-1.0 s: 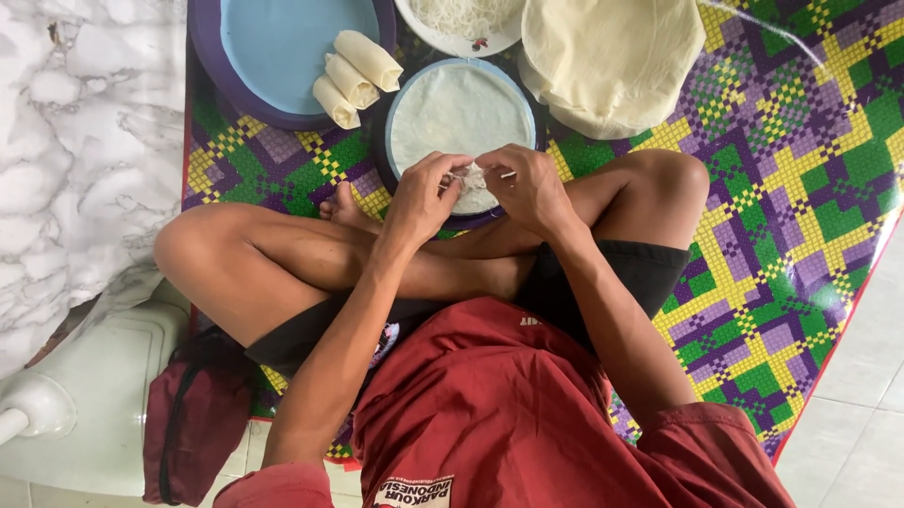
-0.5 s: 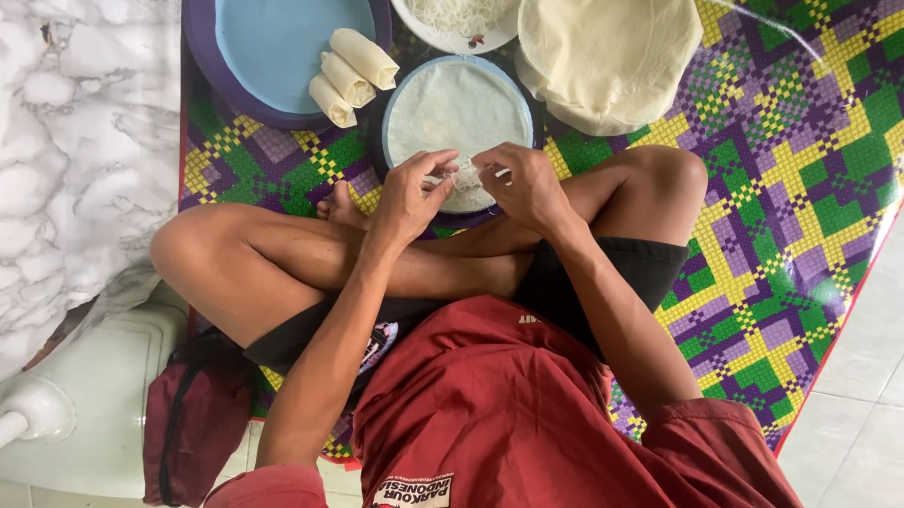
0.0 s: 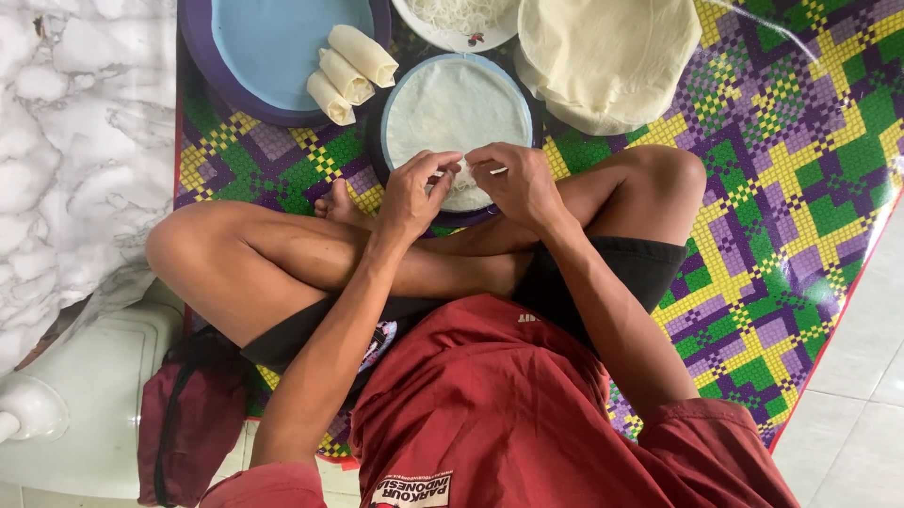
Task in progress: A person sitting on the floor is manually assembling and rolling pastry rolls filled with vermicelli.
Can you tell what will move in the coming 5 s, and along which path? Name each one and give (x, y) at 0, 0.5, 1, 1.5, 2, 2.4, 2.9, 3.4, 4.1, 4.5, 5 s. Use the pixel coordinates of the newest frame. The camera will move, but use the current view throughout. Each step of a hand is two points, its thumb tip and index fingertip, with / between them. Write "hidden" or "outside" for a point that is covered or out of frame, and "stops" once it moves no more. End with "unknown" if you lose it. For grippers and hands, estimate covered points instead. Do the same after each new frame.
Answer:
left hand: (450, 168)/(462, 148) (443, 160)/(462, 125) (460, 173)/(461, 129) (450, 169)/(467, 144) (462, 179)/(456, 169) (454, 173)/(453, 170) (453, 175)/(451, 174) (460, 182)/(452, 164) (456, 186)/(456, 175) (452, 190)/(445, 177) (449, 173)/(461, 159)
right hand: (485, 171)/(465, 160) (492, 174)/(468, 156) (478, 173)/(464, 162) (497, 167)/(481, 160) (492, 179)/(481, 166) (499, 170)/(491, 155) (484, 182)/(482, 168) (488, 188)/(481, 161) (487, 187)/(475, 170) (497, 179)/(495, 165) (485, 173)/(469, 165)

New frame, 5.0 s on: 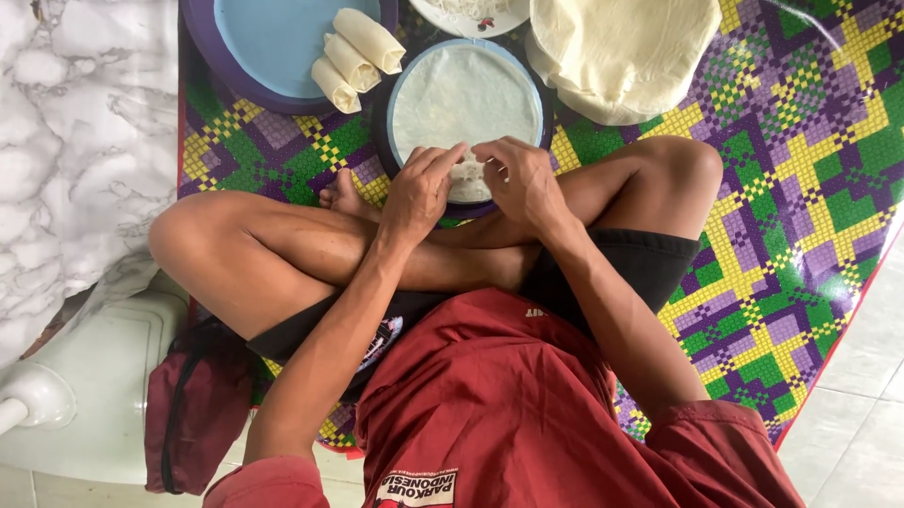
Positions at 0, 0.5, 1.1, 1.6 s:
left hand: (453, 162)/(466, 147) (451, 157)/(450, 140) (459, 165)/(452, 149) (470, 173)/(463, 152)
right hand: (490, 162)/(474, 153) (499, 162)/(487, 135) (495, 171)/(487, 143) (495, 174)/(486, 149)

